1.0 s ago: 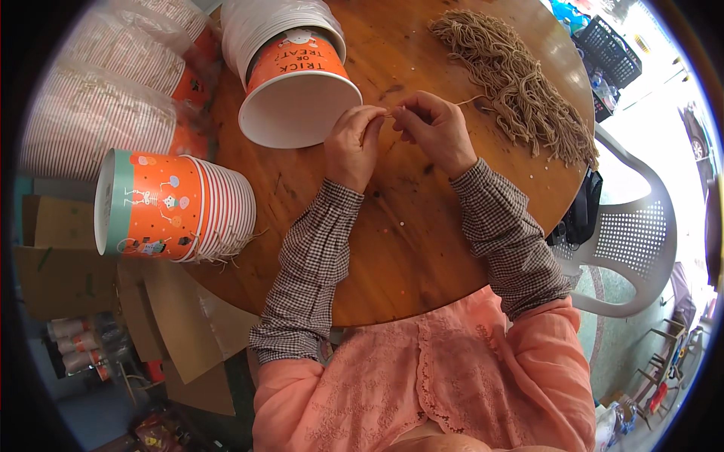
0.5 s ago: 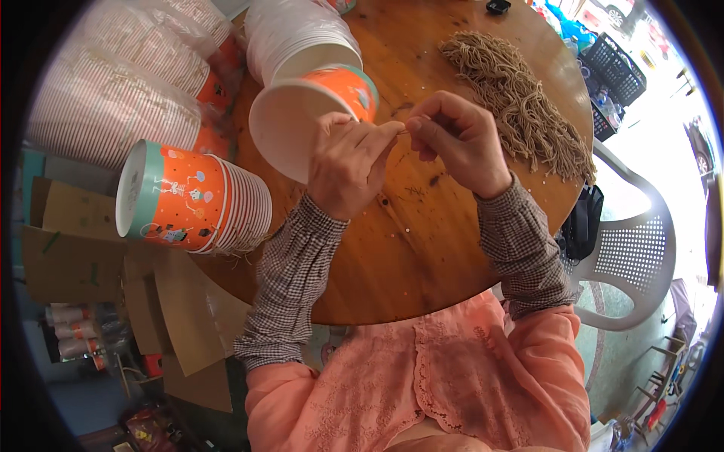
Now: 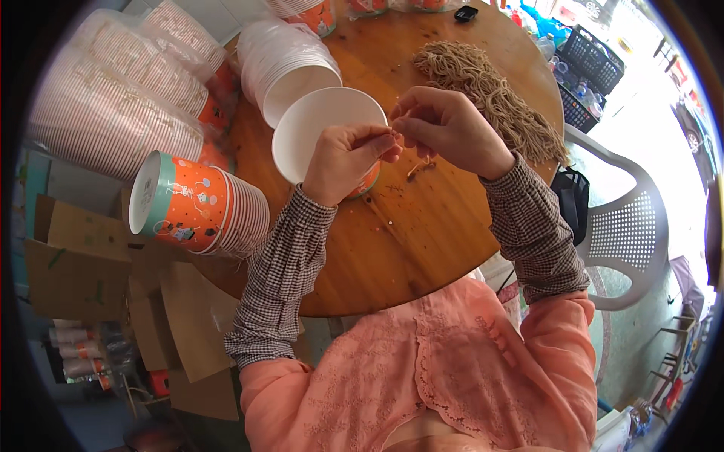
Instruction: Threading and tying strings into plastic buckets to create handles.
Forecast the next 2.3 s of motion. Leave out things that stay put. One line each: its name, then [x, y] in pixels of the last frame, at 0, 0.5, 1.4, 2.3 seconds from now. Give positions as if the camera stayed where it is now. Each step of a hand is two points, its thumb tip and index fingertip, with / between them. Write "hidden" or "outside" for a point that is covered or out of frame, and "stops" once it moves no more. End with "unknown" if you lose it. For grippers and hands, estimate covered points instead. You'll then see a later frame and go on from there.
orange Halloween bucket: [328, 141] [352, 126] stops
piece of tan twine: [400, 139] [379, 130] [402, 138] [397, 135]
left hand: [391, 137]/[396, 135] [375, 123]/[384, 128] [392, 143]/[400, 145] [392, 128]/[396, 120]
right hand: [401, 124]/[399, 122] [425, 124]/[420, 113] [418, 137]/[414, 131] [403, 121]/[399, 118]

